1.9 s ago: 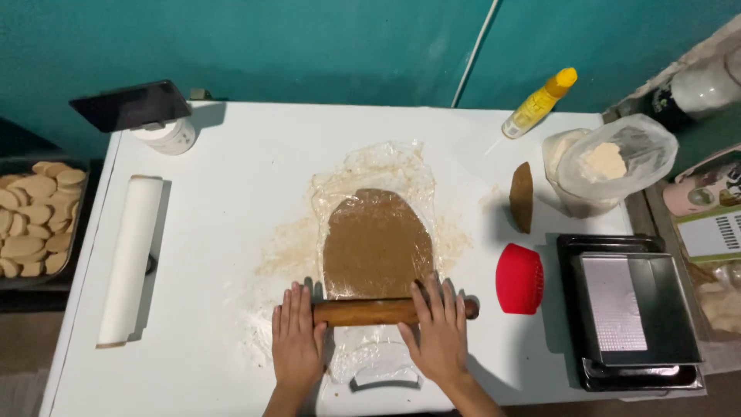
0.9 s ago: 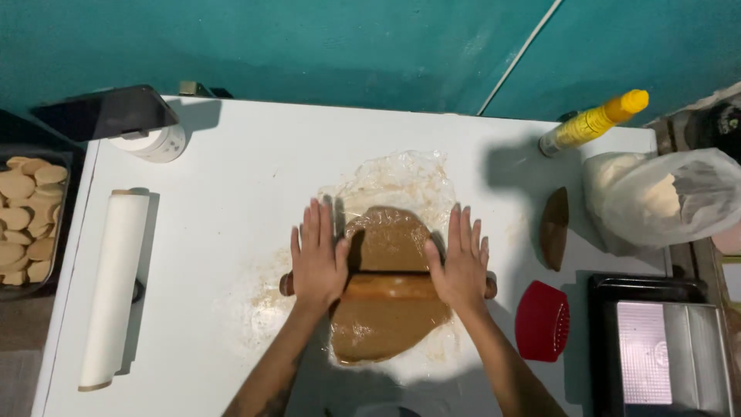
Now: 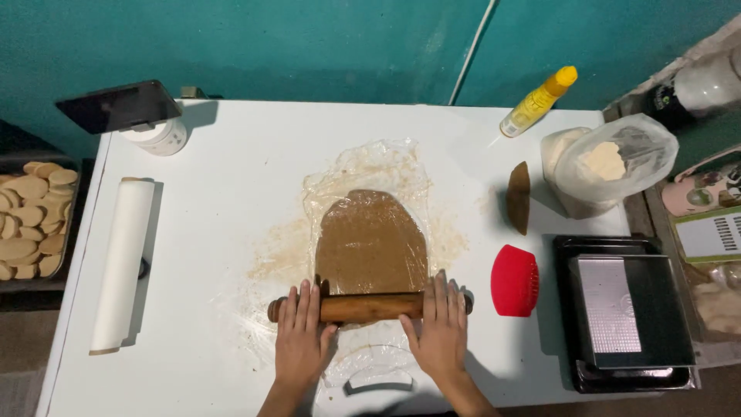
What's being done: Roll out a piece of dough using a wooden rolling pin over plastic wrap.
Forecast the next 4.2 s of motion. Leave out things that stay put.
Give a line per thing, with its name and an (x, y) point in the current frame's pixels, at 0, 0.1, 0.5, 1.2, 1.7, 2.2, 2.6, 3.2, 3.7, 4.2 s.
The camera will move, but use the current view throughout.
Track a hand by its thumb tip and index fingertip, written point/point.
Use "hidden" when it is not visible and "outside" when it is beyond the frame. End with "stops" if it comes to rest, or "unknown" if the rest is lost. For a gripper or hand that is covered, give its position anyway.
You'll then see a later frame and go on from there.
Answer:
wooden rolling pin: (370, 307) (370, 314) (385, 282) (383, 248) (384, 232) (376, 298) (355, 253) (353, 276) (356, 210) (352, 190)
left hand: (333, 323)/(313, 286) (327, 333)/(312, 300) (338, 297)/(336, 267) (354, 233)/(333, 199) (351, 200)/(331, 171) (341, 316)/(321, 282) (320, 260)/(303, 229) (321, 307)/(302, 272) (325, 205)/(311, 178) (317, 179)/(306, 153)
right hand: (404, 314)/(433, 281) (407, 327)/(431, 293) (431, 301)/(441, 269) (420, 242)/(440, 207) (415, 216)/(442, 185) (426, 317)/(425, 289) (391, 252)/(394, 217) (401, 289)/(403, 263) (393, 198)/(405, 164) (390, 177)/(397, 146)

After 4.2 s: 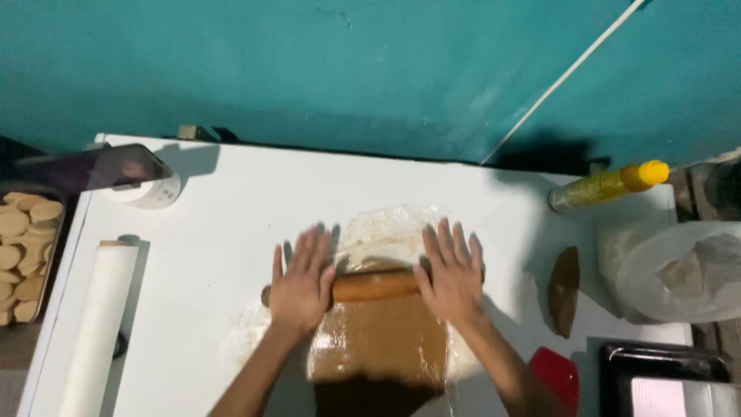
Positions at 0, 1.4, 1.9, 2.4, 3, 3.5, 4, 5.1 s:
wooden rolling pin: (373, 286) (378, 293) (375, 313) (370, 262) (378, 339) (402, 325) (417, 286) (397, 388)
left hand: (332, 270)/(322, 233) (332, 262)/(318, 228) (329, 292)/(322, 259) (320, 205)/(300, 179) (343, 357)/(335, 317) (387, 302)/(388, 252) (407, 215)/(407, 183) (343, 412)/(338, 371)
right hand: (418, 273)/(430, 236) (420, 269)/(434, 233) (416, 300)/(427, 266) (416, 198)/(429, 176) (429, 356)/(437, 319) (448, 339)/(465, 309) (479, 266)/(501, 244) outside

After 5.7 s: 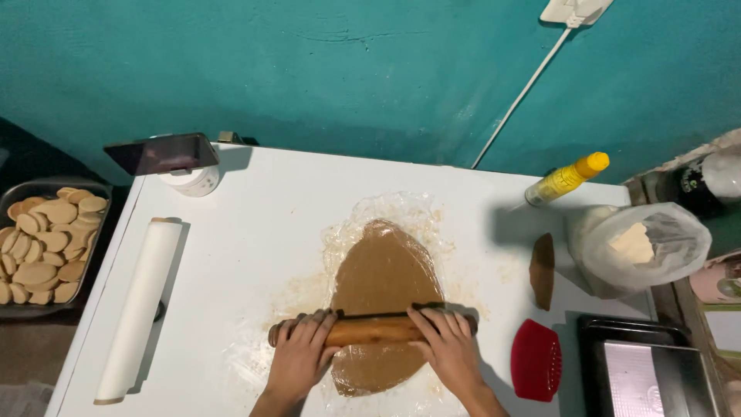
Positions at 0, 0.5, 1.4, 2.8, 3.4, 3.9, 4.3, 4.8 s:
wooden rolling pin: (372, 330) (369, 259) (374, 350) (388, 211) (401, 265) (403, 310) (407, 316) (412, 352)
left hand: (341, 348)/(335, 310) (321, 215)/(307, 190) (343, 367)/(332, 328) (338, 173)/(325, 160) (372, 290)/(353, 259) (373, 303)/(349, 266) (369, 293)/(357, 270) (376, 367)/(365, 328)
right hand: (412, 344)/(414, 309) (403, 214)/(421, 189) (421, 369)/(426, 333) (429, 180)/(443, 153) (443, 285)/(461, 248) (427, 314)/(443, 269) (446, 300)/(451, 273) (445, 380)/(462, 336)

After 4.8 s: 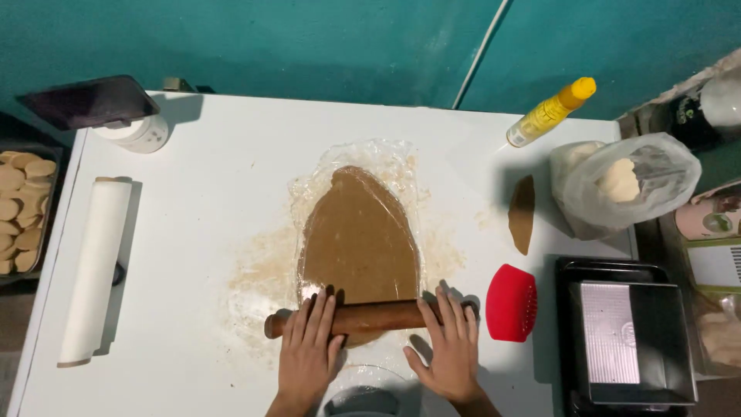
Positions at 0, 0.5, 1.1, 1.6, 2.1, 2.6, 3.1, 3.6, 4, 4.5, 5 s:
wooden rolling pin: (372, 317) (370, 282) (375, 288) (373, 348) (375, 384) (285, 321) (209, 312) (202, 320) stops
clear plastic wrap sheet: (359, 259) (359, 259) (359, 259) (359, 259) (359, 259) (359, 259) (371, 273) (367, 272) (363, 261) (362, 175) (371, 256)
left hand: (340, 333)/(327, 296) (346, 251)/(323, 214) (356, 258)/(345, 223) (345, 368)/(342, 332) (342, 400)/(332, 361) (262, 373)/(234, 349) (216, 358)/(174, 334) outside/(341, 366) (285, 348)/(292, 328) (243, 213)/(249, 194) (219, 383)/(227, 369)
right hand: (407, 344)/(424, 301) (403, 264)/(423, 222) (403, 281)/(434, 237) (408, 405)/(427, 348) outside/(428, 385) (421, 395)/(454, 367) (423, 371)/(435, 366) (426, 357)/(419, 367) (430, 318)/(426, 300) (492, 151)/(472, 140) (530, 322)/(497, 305)

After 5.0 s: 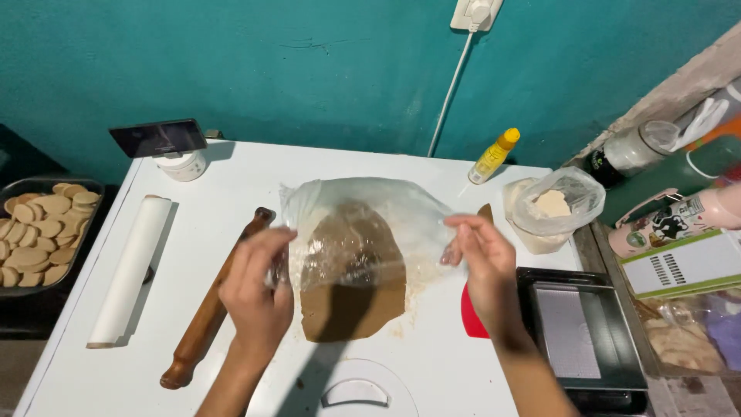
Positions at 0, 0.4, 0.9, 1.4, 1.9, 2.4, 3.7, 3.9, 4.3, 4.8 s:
clear plastic wrap sheet: (362, 232) (355, 271) (354, 291) (351, 299) (341, 301) stops
left hand: (273, 262)/(286, 235) (285, 338)/(295, 319) (297, 386)/(303, 365) (297, 403)/(298, 388) (308, 374)/(303, 345) (344, 352)/(328, 317) (225, 330)/(190, 310) (222, 340)/(192, 319) stops
right hand: (463, 227)/(444, 225) (433, 316)/(422, 314) (426, 355)/(419, 353) (413, 384)/(413, 381) (395, 341)/(404, 344) (355, 344)/(369, 311) (316, 389)/(328, 338) (308, 395)/(320, 340) (295, 391)/(311, 337) (282, 388)/(300, 339)

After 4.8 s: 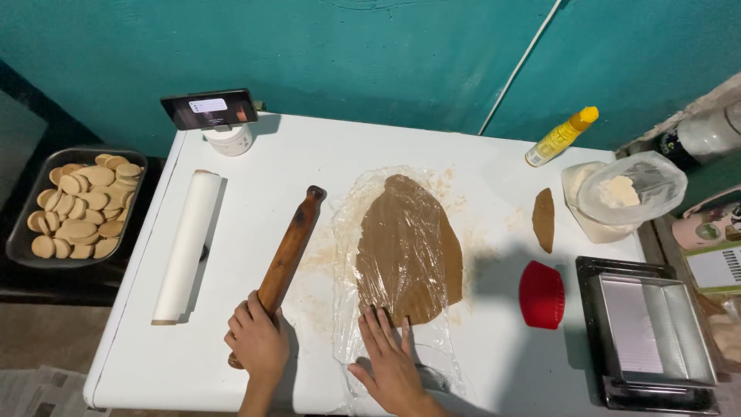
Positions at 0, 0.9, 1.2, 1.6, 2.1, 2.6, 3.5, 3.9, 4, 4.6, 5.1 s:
wooden rolling pin: (279, 275) (279, 275) (280, 277) (361, 302) (389, 324) (386, 291) (388, 297) (382, 257) (383, 257) (390, 313) (387, 311)
left hand: (277, 312)/(253, 293) (281, 309)/(252, 296) (282, 309)/(253, 297) (333, 328)/(323, 299) (353, 345)/(358, 309) (354, 259)/(340, 230) (366, 310)/(346, 276) (358, 213)/(340, 190) (356, 207)/(337, 185) (370, 348)/(357, 314) (367, 332)/(353, 297)
right hand: (349, 366)/(364, 319) (346, 377)/(362, 327) (355, 376)/(367, 333) (413, 327)/(427, 288) (436, 333)/(436, 297) (418, 263)/(439, 229) (423, 302)/(441, 268) (414, 215)/(427, 187) (411, 208)/(428, 188) (425, 334)/(437, 293) (416, 321)/(428, 283)

